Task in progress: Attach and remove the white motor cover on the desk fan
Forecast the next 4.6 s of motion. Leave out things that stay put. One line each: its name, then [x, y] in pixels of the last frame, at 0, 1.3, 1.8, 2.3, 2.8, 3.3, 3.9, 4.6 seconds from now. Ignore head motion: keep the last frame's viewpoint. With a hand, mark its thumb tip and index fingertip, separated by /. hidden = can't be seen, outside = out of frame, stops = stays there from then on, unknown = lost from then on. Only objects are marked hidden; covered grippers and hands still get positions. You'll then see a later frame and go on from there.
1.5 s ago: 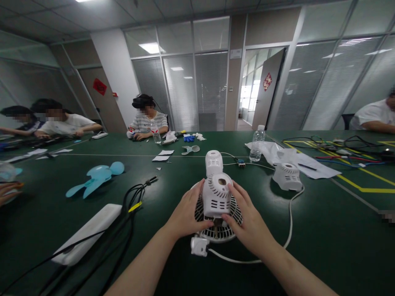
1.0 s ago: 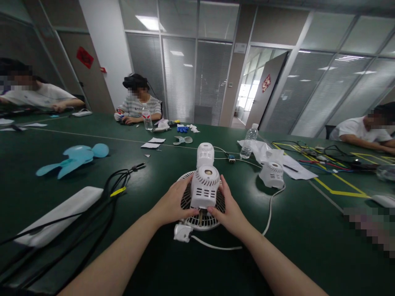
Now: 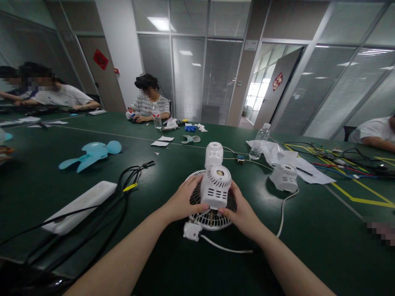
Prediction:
left hand: [207, 206]/[206, 175] [205, 207]/[205, 176] [204, 206]/[205, 175] [206, 206]/[206, 176] [206, 210]/[206, 179] [206, 204]/[201, 169] [208, 207]/[205, 170] [195, 182]/[196, 175]

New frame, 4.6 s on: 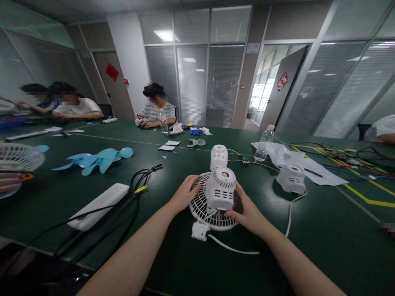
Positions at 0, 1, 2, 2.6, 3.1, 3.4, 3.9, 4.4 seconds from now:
white desk fan with round grille and motor: [215, 207] [216, 210] [219, 204] [217, 198] [217, 194] stops
white vented motor cover: [222, 188] [222, 188] [224, 183] [224, 183] [225, 182] stops
left hand: [200, 184]/[202, 176] [217, 211]/[211, 175] [208, 195]/[205, 173] [193, 182]/[196, 177] unknown
right hand: [226, 211]/[234, 177] [226, 215]/[230, 182] [228, 207]/[235, 180] [227, 206]/[236, 179] [229, 202]/[234, 178] stops

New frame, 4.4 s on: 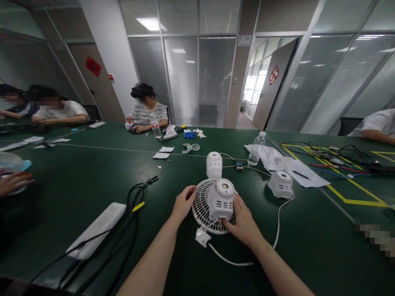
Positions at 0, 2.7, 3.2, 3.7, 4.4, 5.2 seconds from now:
white desk fan with round grille and motor: [214, 210] [323, 232] [323, 232] [287, 229] [216, 212] [215, 211]
white vented motor cover: [222, 198] [280, 173] stops
right hand: [226, 218]/[230, 194] [275, 170]/[294, 165] unknown

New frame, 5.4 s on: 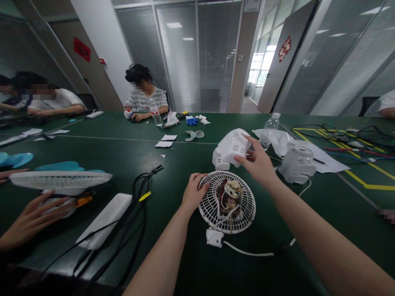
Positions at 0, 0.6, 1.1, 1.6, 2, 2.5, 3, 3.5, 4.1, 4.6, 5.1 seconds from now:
white desk fan with round grille and motor: [227, 201] [225, 210] [229, 214] [230, 211] stops
white vented motor cover: [233, 146] [231, 193] stops
left hand: [207, 182]/[208, 174] [209, 185]/[208, 175] [228, 216]/[221, 178] unknown
right hand: [236, 157]/[243, 137] [237, 212]/[238, 183] [237, 212]/[242, 183] [236, 216]/[248, 180] [237, 218]/[246, 180] [237, 214]/[248, 180] [239, 218]/[246, 181] [244, 219]/[245, 180] [241, 214]/[247, 180] stops

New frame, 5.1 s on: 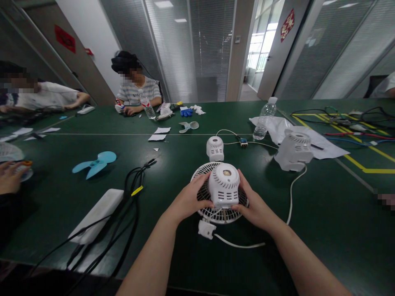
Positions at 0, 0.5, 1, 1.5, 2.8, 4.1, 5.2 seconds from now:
left hand: [213, 204]/[213, 171] [214, 206]/[211, 170] [217, 207]/[211, 169] [216, 207]/[210, 169] [217, 208]/[213, 172] [182, 172]/[182, 169] [185, 172]/[185, 168]
right hand: [231, 204]/[239, 170] [231, 203]/[239, 170] [231, 204]/[239, 169] [231, 203]/[238, 169] [231, 209]/[238, 170] [223, 212]/[232, 174] unknown

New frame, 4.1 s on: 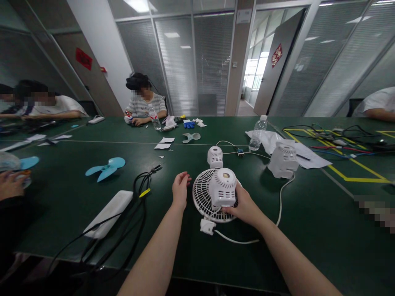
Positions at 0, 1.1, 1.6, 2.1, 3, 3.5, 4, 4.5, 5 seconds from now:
white desk fan with round grille and motor: [216, 199] hidden [314, 212] [314, 212] [314, 212] [274, 204] [244, 199] [220, 194] [221, 194]
white vented motor cover: [223, 187] hidden [337, 207] [346, 175] [289, 151] stops
left hand: [187, 175]/[187, 173] [190, 176]/[189, 172] [190, 176]/[189, 172] [191, 175]/[190, 172] [191, 176]/[191, 172] [191, 176]/[191, 172] [197, 178]/[196, 173] [202, 180]/[203, 172] [205, 180]/[205, 172]

